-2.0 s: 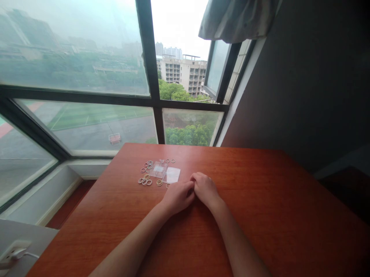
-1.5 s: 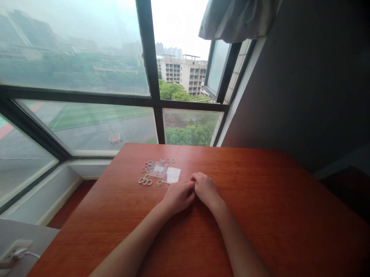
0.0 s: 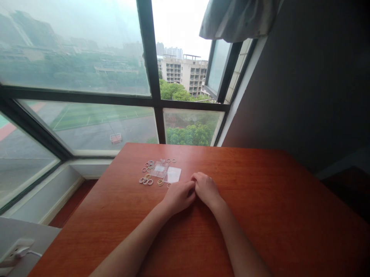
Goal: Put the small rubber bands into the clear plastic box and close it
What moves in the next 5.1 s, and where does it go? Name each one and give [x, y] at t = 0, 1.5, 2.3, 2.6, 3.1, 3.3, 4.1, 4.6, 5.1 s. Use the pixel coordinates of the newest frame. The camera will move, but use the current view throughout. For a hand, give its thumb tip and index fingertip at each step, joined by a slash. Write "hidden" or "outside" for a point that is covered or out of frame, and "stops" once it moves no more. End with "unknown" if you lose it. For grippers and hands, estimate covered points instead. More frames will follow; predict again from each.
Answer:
clear plastic box: [160, 169] [161, 169] [151, 158] [133, 164] [152, 165] [161, 170] stops
clear plastic lid: [173, 175] [178, 179] [184, 179] [184, 179] [191, 175] [193, 174] stops
left hand: [193, 192]/[192, 194] [155, 166]/[152, 165] [141, 159]/[141, 158] [121, 163]/[122, 161] [142, 161]/[143, 160] [152, 163]/[153, 163] [173, 193]/[175, 194] [174, 164]/[172, 164] [184, 183]/[184, 182]
right hand: [196, 181]/[192, 183] [186, 180]/[187, 181] [194, 181]/[192, 176] [194, 181]/[192, 175] [202, 178]/[200, 175] [204, 176]/[202, 173] [202, 173]/[201, 170] [188, 180]/[185, 173] [193, 176]/[190, 170]

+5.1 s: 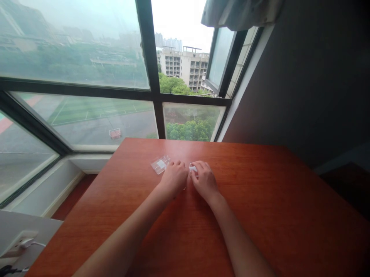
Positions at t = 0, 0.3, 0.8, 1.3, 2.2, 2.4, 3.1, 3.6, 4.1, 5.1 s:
clear plastic box: [161, 165] [164, 166] [169, 168] [179, 179] [181, 176] stops
clear plastic lid: [194, 168] [194, 168] [194, 171] [197, 181] [195, 175] [194, 175] [195, 172] stops
left hand: [184, 177]/[184, 176] [173, 169]/[175, 167] [163, 162]/[164, 161] [173, 174]/[173, 174] [176, 173]/[176, 165] [176, 173]/[175, 164] [172, 200]/[169, 194] [184, 196]/[188, 193] [177, 188]/[178, 190] [173, 181]/[172, 184]
right hand: [193, 171]/[191, 165] [202, 168]/[200, 164] [204, 172]/[203, 168] [208, 176]/[204, 175] [206, 177]/[204, 176] [206, 177]/[203, 175] [194, 191]/[196, 188] [194, 197]/[192, 194] [196, 191]/[192, 191] [197, 190]/[194, 191]

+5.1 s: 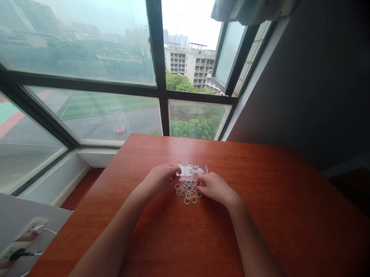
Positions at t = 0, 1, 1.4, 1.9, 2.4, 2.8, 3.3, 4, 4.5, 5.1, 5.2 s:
left hand: [177, 178]/[176, 180] [178, 172]/[179, 174] [187, 171]/[187, 172] [185, 171]/[186, 172] [178, 162]/[179, 164] [178, 164]/[179, 165] [178, 166]/[180, 166] [178, 166]/[181, 166] [178, 166]/[180, 166] [181, 166]/[182, 166] [184, 166]/[186, 168]
right hand: [201, 187]/[198, 189] [194, 181]/[192, 183] [196, 171]/[195, 171] [194, 172]/[194, 173] [197, 172]/[196, 172] [198, 170]/[197, 171] [196, 176]/[193, 177] [193, 195]/[191, 196] [191, 196]/[190, 197] [195, 177]/[194, 178] [196, 176]/[195, 176]

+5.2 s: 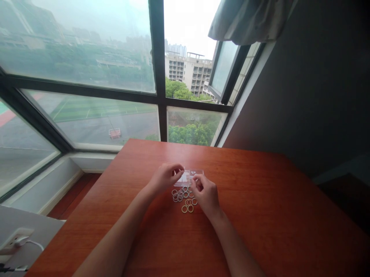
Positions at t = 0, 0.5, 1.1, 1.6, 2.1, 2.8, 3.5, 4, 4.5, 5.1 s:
yellow rubber band: [184, 209] [184, 209] [184, 209] [184, 209] [184, 209] [184, 209] [184, 209] [184, 209] [184, 209] [187, 196]
pale green rubber band: [191, 209] [191, 209] [191, 209] [191, 209] [190, 208] [192, 177] hidden hidden hidden hidden
left hand: [182, 172]/[183, 173] [187, 178]/[187, 180] [181, 170]/[182, 171] [178, 167]/[178, 167] [178, 169]/[179, 169] [185, 176]/[189, 177] [183, 173]/[185, 174] [176, 170]/[177, 169] [181, 173]/[183, 174] [183, 174]/[185, 173]
right hand: [193, 182]/[192, 182] [194, 179]/[193, 179] [194, 179]/[192, 179] [193, 196]/[190, 198] [194, 206]/[189, 209] [194, 179]/[193, 178] [195, 178]/[194, 177] [196, 178]/[195, 177] [189, 205]/[185, 207] [191, 197]/[189, 199]

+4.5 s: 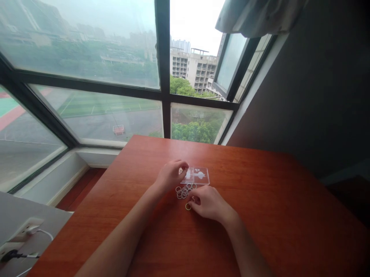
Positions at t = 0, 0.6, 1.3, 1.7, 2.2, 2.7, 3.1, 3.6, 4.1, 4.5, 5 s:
yellow rubber band: [188, 206] [191, 193] [197, 179] hidden hidden hidden hidden hidden hidden hidden hidden
peach rubber band: [193, 200] [193, 200] [193, 200] [193, 200] [193, 200] [193, 200] [193, 200] [191, 201] [194, 184] [197, 179] [197, 177]
left hand: [185, 170]/[187, 171] [187, 171]/[189, 170] [196, 178]/[197, 181] [181, 168]/[182, 169] [181, 167]/[182, 168] [183, 167]/[183, 169] [182, 167]/[182, 169] [181, 167]/[182, 169] [182, 167]/[183, 169] [188, 171]/[188, 174] [193, 178]/[193, 180]
right hand: [193, 202]/[189, 204] [195, 194]/[193, 196] [202, 178]/[200, 178] [201, 179]/[199, 178] [195, 193]/[191, 194] [197, 197]/[193, 198] [196, 198]/[194, 199] [194, 199]/[191, 200] [195, 185]/[194, 186] [199, 179]/[198, 181] [200, 178]/[198, 179]

